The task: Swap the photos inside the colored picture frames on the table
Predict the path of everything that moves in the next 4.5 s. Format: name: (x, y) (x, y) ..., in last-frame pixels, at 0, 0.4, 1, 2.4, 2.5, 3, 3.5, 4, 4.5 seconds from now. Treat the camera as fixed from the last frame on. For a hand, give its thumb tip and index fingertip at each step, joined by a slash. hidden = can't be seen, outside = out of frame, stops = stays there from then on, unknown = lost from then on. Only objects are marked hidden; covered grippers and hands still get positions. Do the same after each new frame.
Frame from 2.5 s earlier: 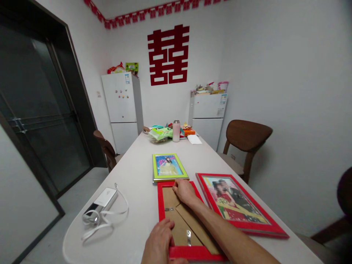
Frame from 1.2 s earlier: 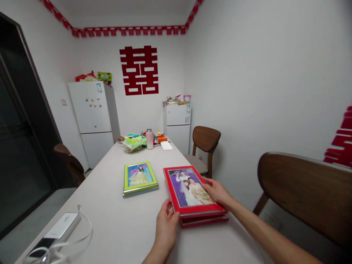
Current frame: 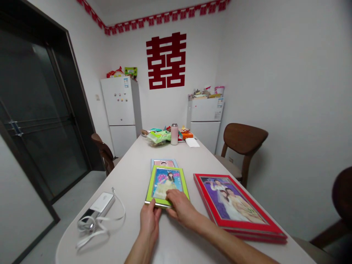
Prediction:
lime green picture frame: (167, 186) (175, 205) (184, 235) (179, 236) stops
brown backing board of the green frame: hidden hidden (185, 235) (179, 234) (180, 235) (180, 232) stops
yellow-dress photo with cream insert sheet: (167, 184) (179, 201) hidden hidden hidden hidden hidden hidden hidden
left hand: (156, 195)/(158, 195) (173, 220)/(169, 205) outside/(190, 243) (168, 260)/(154, 223) (167, 259)/(153, 222) (169, 261)/(155, 222) (171, 261)/(159, 221) (165, 252)/(156, 221) (165, 247)/(157, 220)
right hand: (169, 208)/(166, 201) (185, 199)/(182, 185) (206, 238)/(199, 207) (168, 204)/(164, 203) (167, 209)/(163, 203) (165, 231)/(157, 234) (168, 239)/(160, 247) outside (183, 251)/(176, 229)

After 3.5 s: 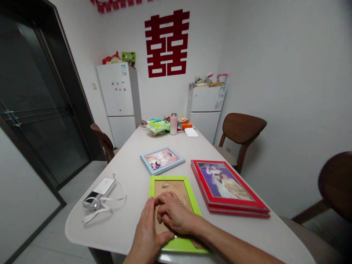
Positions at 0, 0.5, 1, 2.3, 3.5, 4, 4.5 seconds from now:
lime green picture frame: (175, 211) (175, 210) (176, 212) (178, 207) (185, 201) (178, 205) (175, 207)
brown backing board of the green frame: (176, 207) (174, 206) (175, 207) (129, 204) (124, 204) stops
yellow-dress photo with cream insert sheet: hidden hidden hidden (171, 200) (168, 187) (131, 188) (163, 187)
left hand: (167, 231)/(157, 200) (162, 225)/(155, 201) (162, 221)/(155, 200) (123, 197)/(125, 196) (167, 211)/(168, 191) (122, 189)/(124, 189) (149, 193)/(150, 185)
right hand: (165, 215)/(157, 221) (179, 237)/(172, 236) (178, 223)/(172, 206) (197, 199)/(188, 185) (189, 184)/(192, 166) (192, 196)/(191, 181) (180, 183)/(173, 178)

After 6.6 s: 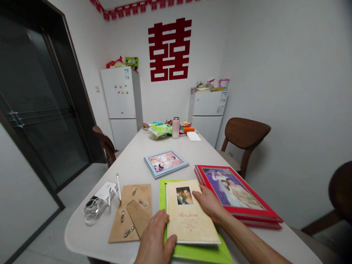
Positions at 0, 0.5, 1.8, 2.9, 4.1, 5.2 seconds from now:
lime green picture frame: (188, 217) (188, 217) (188, 217) (186, 210) (185, 208) (184, 207)
brown backing board of the green frame: (131, 212) (131, 212) (135, 199) (184, 207) stops
left hand: (170, 237)/(168, 216) (174, 245)/(170, 219) (132, 225)/(129, 204) (184, 249)/(180, 223) (184, 253)/(179, 242) (180, 254)/(177, 244)
right hand: (191, 192)/(187, 186) (189, 190)/(187, 188) (147, 216)/(143, 198) (195, 213)/(190, 207) (175, 215)/(172, 218) (173, 187)/(173, 190)

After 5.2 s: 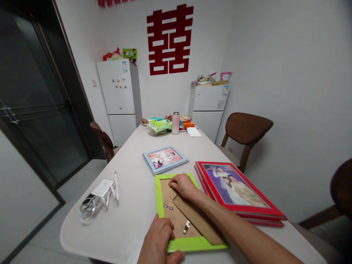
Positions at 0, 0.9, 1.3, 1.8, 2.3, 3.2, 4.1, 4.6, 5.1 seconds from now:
lime green picture frame: (184, 209) (183, 209) (183, 208) (184, 198) (207, 177) (234, 179) stops
brown backing board of the green frame: (183, 207) (182, 207) (183, 206) (186, 196) hidden hidden hidden hidden hidden
yellow-dress photo with cream insert sheet: hidden hidden hidden hidden (210, 176) (233, 178) stops
light blue picture frame: (165, 158) (165, 158) (165, 158) (165, 158) (165, 158) (165, 158) (171, 192) (173, 198) (163, 194)
pink portrait photo with cream insert sheet: (165, 158) (165, 158) (165, 158) (165, 158) (165, 158) (165, 158) (170, 191) (170, 195) hidden
left hand: (179, 254)/(177, 244) (180, 254)/(177, 244) (182, 255)/(179, 242) (181, 232)/(176, 227) (208, 198)/(189, 174) (207, 186)/(199, 174) unknown
right hand: (172, 185)/(172, 188) (194, 233)/(184, 238) (203, 233)/(186, 225) (220, 211)/(212, 209) (229, 190)/(217, 187) (256, 177)/(252, 172) (199, 209)/(194, 196) (205, 201)/(201, 186) (183, 214)/(177, 200)

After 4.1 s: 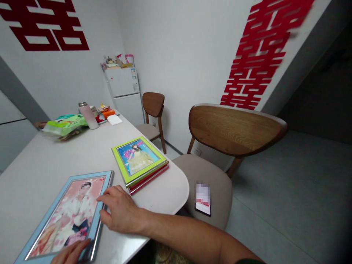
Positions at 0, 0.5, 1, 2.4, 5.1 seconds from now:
light blue picture frame: (70, 216) (63, 228) (55, 229) (74, 230) (96, 193)
brown backing board of the blue frame: hidden hidden (28, 239) (28, 254) (33, 230)
pink portrait photo with cream insert sheet: (70, 215) (59, 227) hidden hidden (88, 204)
right hand: (101, 213)/(96, 202) (92, 208)/(89, 192) (80, 236)/(74, 223) (50, 253)/(54, 250) (49, 240)/(63, 217)

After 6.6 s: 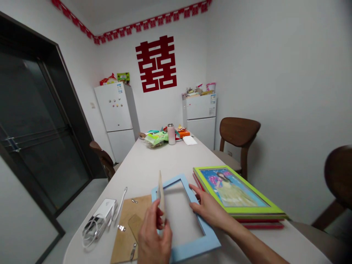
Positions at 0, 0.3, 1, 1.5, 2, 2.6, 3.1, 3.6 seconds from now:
brown backing board of the blue frame: (134, 227) (134, 227) (134, 227) (134, 227) (134, 227) (134, 227) (132, 224) (130, 220)
pink portrait photo with cream insert sheet: (162, 199) (146, 219) (150, 221) (150, 205) (181, 214) (177, 216) (176, 213) (176, 213)
left hand: (163, 222)/(159, 202) (133, 234)/(127, 221) (140, 248)/(135, 231) (147, 230)/(148, 211) (158, 226)/(154, 212) (171, 250)/(173, 229) unknown
right hand: (192, 203)/(188, 185) (195, 212)/(189, 203) (170, 215)/(168, 200) (160, 197)/(159, 188) (187, 198)/(180, 188) (181, 199)/(180, 195) (158, 225)/(156, 208) (143, 242)/(136, 219)

